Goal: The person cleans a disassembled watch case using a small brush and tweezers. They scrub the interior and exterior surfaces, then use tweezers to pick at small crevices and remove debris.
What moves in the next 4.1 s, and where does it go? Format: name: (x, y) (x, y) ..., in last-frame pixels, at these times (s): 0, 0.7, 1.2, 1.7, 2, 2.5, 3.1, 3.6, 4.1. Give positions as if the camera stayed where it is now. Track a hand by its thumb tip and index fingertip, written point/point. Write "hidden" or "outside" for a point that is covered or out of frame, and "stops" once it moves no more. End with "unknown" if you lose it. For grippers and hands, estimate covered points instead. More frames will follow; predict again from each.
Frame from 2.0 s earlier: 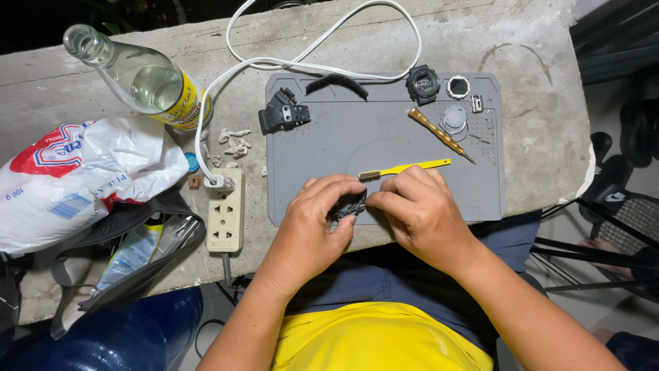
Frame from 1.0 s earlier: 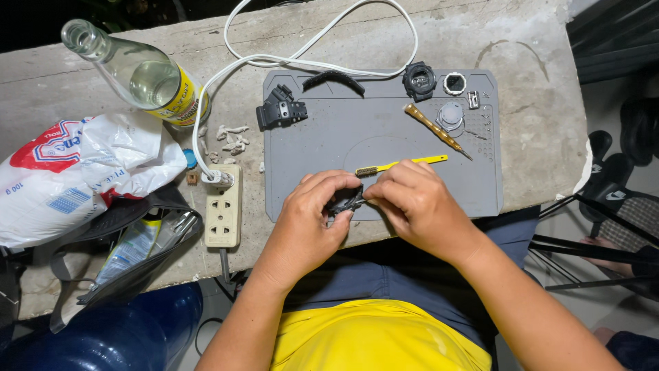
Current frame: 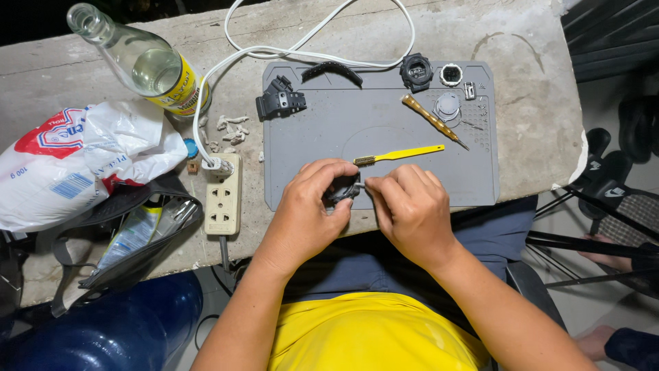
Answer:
left hand: (344, 203)/(357, 171) (358, 202)/(357, 167) (357, 198)/(343, 165) (357, 199)/(344, 163) (356, 200)/(344, 164) (355, 201)/(345, 165) (354, 209)/(346, 180) stops
right hand: (375, 183)/(371, 187) (378, 179)/(374, 182) (374, 174)/(371, 180) (375, 168)/(378, 177) (372, 169)/(373, 176) (374, 174)/(372, 180) (378, 185)/(371, 187) (370, 185)/(367, 191) (368, 184)/(368, 191)

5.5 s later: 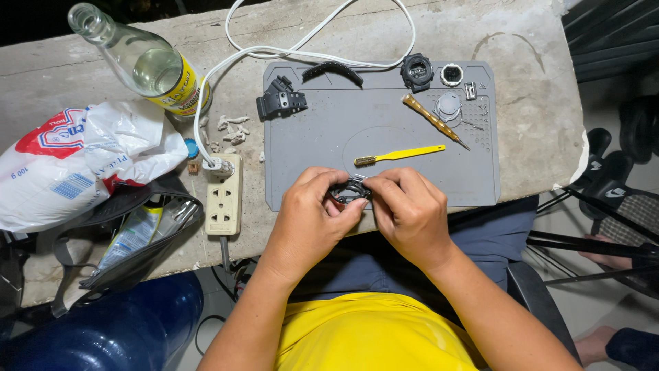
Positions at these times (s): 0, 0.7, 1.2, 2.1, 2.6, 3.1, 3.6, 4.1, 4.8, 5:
left hand: (360, 202)/(345, 178) (360, 202)/(345, 178) (360, 205)/(344, 179) (350, 205)/(345, 161) (358, 202)/(346, 151) (358, 204)/(349, 148) stops
right hand: (379, 182)/(367, 188) (378, 182)/(367, 193) (375, 176)/(365, 183) (364, 175)/(364, 183) (371, 173)/(365, 182) (369, 168)/(371, 181) (367, 177)/(372, 184) (376, 171)/(371, 181) (375, 174)/(370, 184) (368, 176)/(367, 183)

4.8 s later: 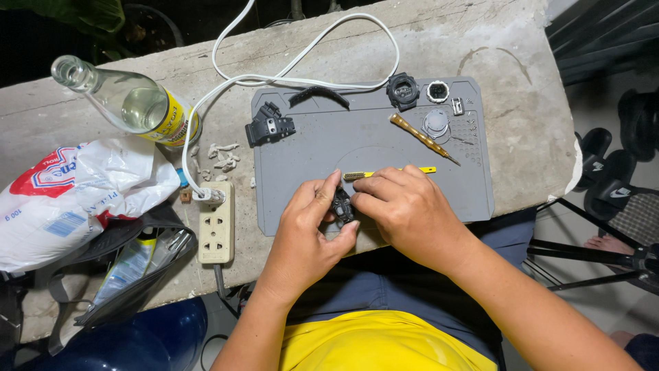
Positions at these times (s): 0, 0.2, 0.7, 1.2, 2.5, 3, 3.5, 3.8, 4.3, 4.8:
metal tweezers: hidden hidden hidden (359, 216) (362, 216) (366, 218) (367, 218) (370, 216) (380, 217) (379, 217)
right hand: (362, 197)/(358, 207) (356, 200)/(356, 205) (364, 197)/(365, 211) (374, 208)/(374, 223) (373, 205)/(374, 217) (374, 209)/(374, 222) (371, 208)/(379, 221) (376, 205)/(378, 215) (371, 206)/(377, 218) (370, 203)/(377, 218)

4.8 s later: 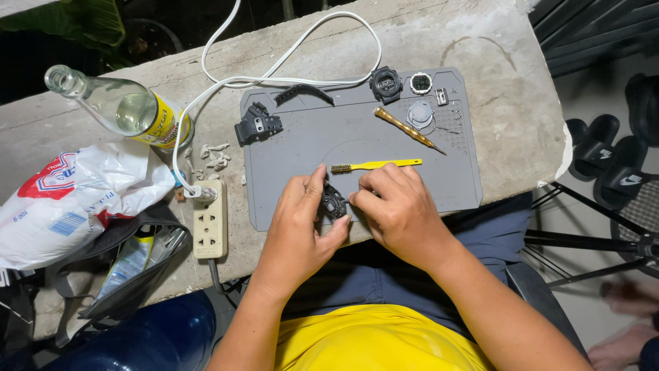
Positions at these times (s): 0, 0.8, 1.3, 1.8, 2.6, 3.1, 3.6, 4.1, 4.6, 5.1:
black watch case: (333, 203) (332, 201) (326, 198) (292, 213) (221, 235) (257, 237) (278, 237) (265, 244) (321, 214) (318, 208)
yellow-handled brush: (376, 165) (376, 165) (376, 165) (350, 159) (290, 217) (275, 238) (287, 226) (343, 161) (373, 152) (373, 152)
metal tweezers: (347, 201) (357, 190) (363, 183) (340, 218) (340, 218) (340, 218) (340, 218) (340, 218) (358, 195) (350, 204)
left hand: (344, 220)/(323, 164) (343, 220)/(324, 164) (339, 216)/(314, 164) (308, 234)/(278, 188) (243, 252)/(203, 210) (277, 257)/(245, 212) (270, 257)/(278, 207) (252, 259)/(270, 211) (309, 224)/(320, 195) (335, 227)/(315, 188)
right hand: (354, 194)/(362, 208) (352, 193)/(360, 206) (378, 180)/(368, 185) (367, 157)/(369, 157) (315, 226)/(314, 239) (298, 243)/(300, 257) (326, 235)/(297, 237) (363, 171)/(353, 172) (374, 189)/(370, 186) (381, 191)/(372, 192)

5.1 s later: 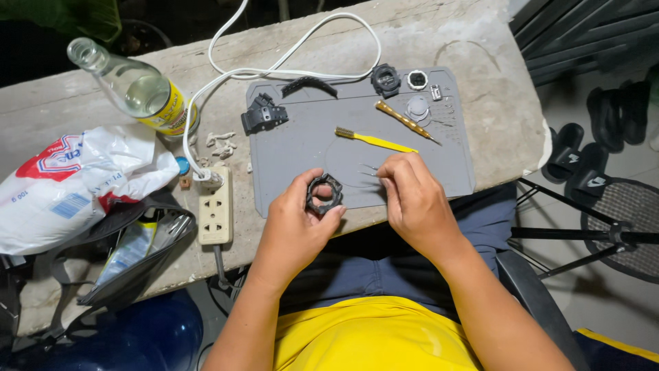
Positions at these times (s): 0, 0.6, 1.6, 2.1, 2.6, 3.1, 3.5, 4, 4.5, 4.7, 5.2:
black watch case: (324, 194) (328, 190) (333, 188) (333, 188) (333, 188) (333, 189) (333, 189) (333, 187) (332, 183) (334, 182) (337, 180)
metal tweezers: (371, 171) (340, 174) (330, 156) (330, 157) (330, 159) (329, 163) (332, 164) (332, 166) (345, 159) (330, 163) (331, 163)
left hand: (341, 211)/(321, 174) (340, 204)/(327, 164) (338, 205)/(322, 161) (337, 206)/(321, 160) (336, 206)/(322, 160) (336, 207)/(323, 161) (336, 207)/(323, 160) (334, 207)/(327, 157) (327, 204)/(327, 152) (327, 202)/(331, 150) (327, 198)/(343, 161)
right hand: (385, 175)/(377, 176) (362, 181)/(357, 188) (352, 173)/(351, 182) (352, 173)/(350, 183) (354, 173)/(351, 183) (355, 176)/(352, 184) (354, 177)/(352, 186) (356, 175)/(356, 187) (372, 172)/(367, 183) (359, 176)/(354, 188) (356, 175)/(353, 185)

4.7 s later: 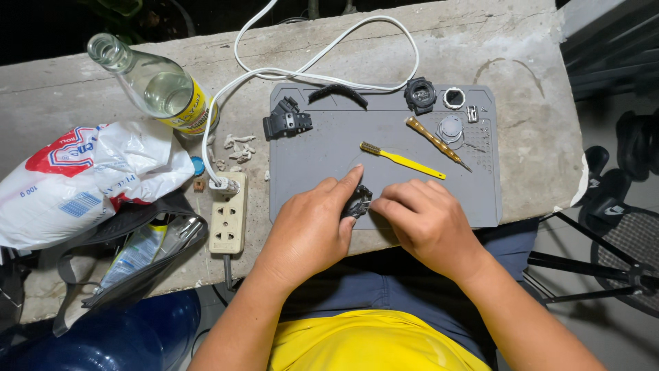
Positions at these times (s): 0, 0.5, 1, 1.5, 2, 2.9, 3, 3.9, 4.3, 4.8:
left hand: (348, 223)/(358, 168) (348, 218)/(370, 181) (348, 216)/(371, 179) (346, 215)/(374, 179) (347, 213)/(374, 176) (349, 216)/(368, 175) (350, 218)/(365, 175) (362, 223)/(349, 174) (363, 223)/(348, 173) (368, 219)/(352, 174)

